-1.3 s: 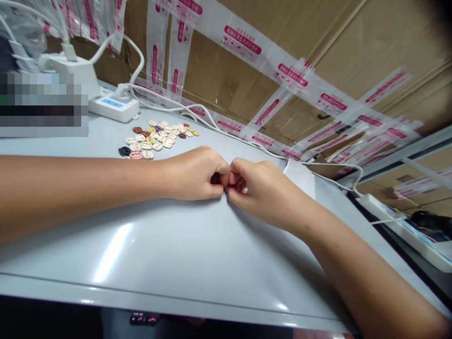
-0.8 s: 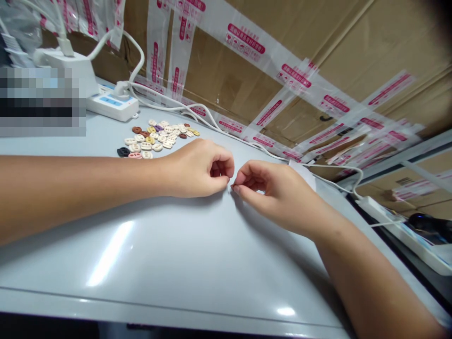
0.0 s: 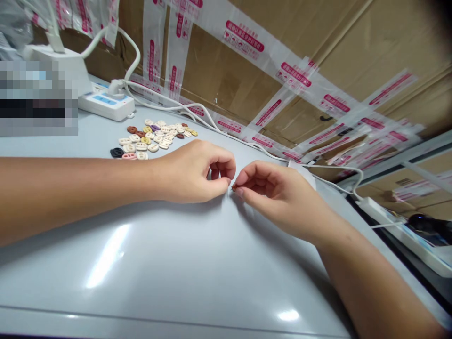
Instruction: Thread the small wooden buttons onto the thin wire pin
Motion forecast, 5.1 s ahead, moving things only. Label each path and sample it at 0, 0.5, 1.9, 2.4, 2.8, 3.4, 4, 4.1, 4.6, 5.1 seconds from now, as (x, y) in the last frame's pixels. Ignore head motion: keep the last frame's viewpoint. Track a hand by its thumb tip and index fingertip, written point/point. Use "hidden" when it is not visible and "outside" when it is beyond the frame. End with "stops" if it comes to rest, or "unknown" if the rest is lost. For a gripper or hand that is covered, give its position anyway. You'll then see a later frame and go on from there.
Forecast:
small brown button with metal fitting: (234, 187) (235, 188) (225, 187) (226, 189) (227, 188) (243, 176) (244, 176) (241, 176) (238, 174) (240, 171)
left hand: (220, 182)/(229, 186) (224, 186)/(233, 192) (215, 186)/(222, 194) (215, 187)/(218, 194) (218, 184)/(222, 192) (218, 171)/(225, 176) (227, 174)/(231, 171) (229, 172)/(232, 169) (228, 163)/(233, 163) (232, 168)/(229, 168)
right hand: (238, 195)/(237, 191) (239, 195)/(239, 187) (233, 193)/(227, 192) (232, 193)/(226, 191) (233, 194)/(228, 191) (246, 182)/(236, 170) (243, 175)/(240, 171) (241, 177)/(240, 170) (237, 174)/(239, 170) (242, 171)/(242, 164)

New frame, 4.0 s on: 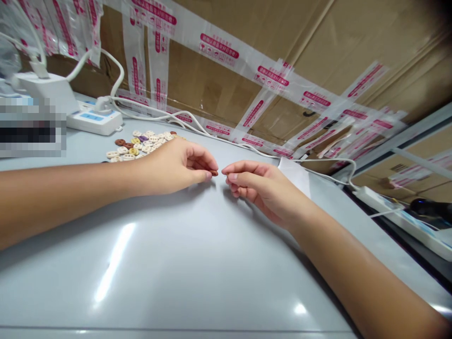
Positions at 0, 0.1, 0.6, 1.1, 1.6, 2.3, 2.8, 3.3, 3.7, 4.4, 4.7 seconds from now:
left hand: (212, 178)/(217, 174) (214, 176)/(218, 173) (212, 168)/(218, 167) (216, 172)/(214, 172) (213, 173)/(216, 173) (216, 177)/(218, 175) (216, 182)/(221, 174) (219, 182)/(228, 175) (215, 187)/(227, 188) (216, 182)/(224, 184) (217, 180)/(224, 183)
right hand: (226, 178)/(224, 174) (224, 180)/(224, 173) (221, 177)/(224, 173) (225, 174)/(227, 167) (225, 172)/(226, 170) (221, 176)/(220, 174) (222, 177)/(220, 175) (224, 178)/(226, 175) (223, 181)/(233, 179) (222, 181)/(232, 177) (221, 186)/(230, 174)

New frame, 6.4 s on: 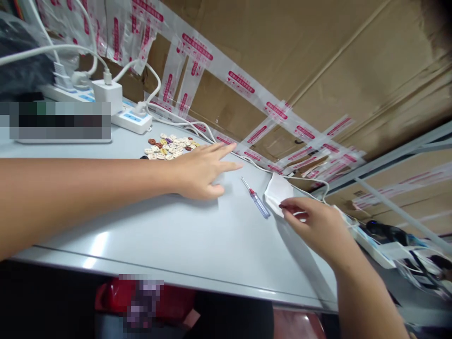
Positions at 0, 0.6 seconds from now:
left hand: (217, 186)/(238, 168) (215, 179)/(220, 178)
right hand: (287, 211)/(281, 208) (272, 203)/(271, 208)

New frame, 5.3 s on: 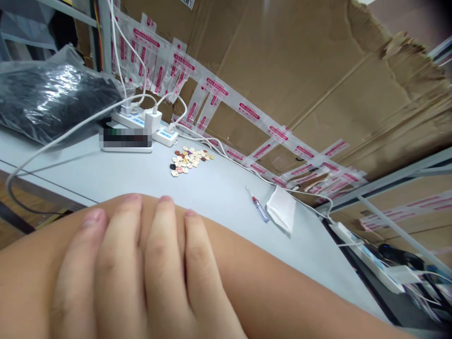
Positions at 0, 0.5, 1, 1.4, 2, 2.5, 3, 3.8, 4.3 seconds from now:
small screwdriver with clear handle: (258, 206) (255, 200) (251, 195) (246, 190) (241, 181) (236, 187) (236, 187) (239, 184) (240, 183)
small dark maroon button: (203, 158) hidden hidden hidden (223, 173) (227, 177) (229, 176) (233, 172) (232, 172)

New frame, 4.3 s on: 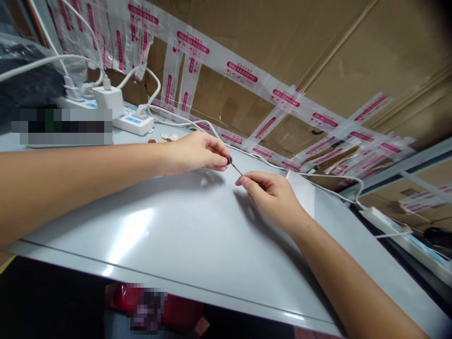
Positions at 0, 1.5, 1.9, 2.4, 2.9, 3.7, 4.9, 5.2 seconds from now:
small screwdriver with clear handle: (239, 172) (235, 184) (235, 183) (238, 180) (238, 181) hidden hidden hidden
small dark maroon button: (229, 161) (228, 174) (230, 172) (232, 169) (233, 171) (234, 171) (227, 186) (228, 186)
left hand: (228, 164)/(230, 160) (224, 175)/(229, 174) (224, 175)/(230, 176) (227, 174)/(235, 172) (230, 173)/(232, 176) (233, 169)/(233, 173) (221, 185)/(226, 190) (221, 186)/(226, 190)
right hand: (244, 180)/(238, 189) (237, 190)/(243, 205) (238, 190)/(233, 197) (241, 187)/(231, 192) (241, 187)/(230, 191) (245, 178)/(248, 173) (232, 189)/(230, 189) (232, 189)/(229, 188)

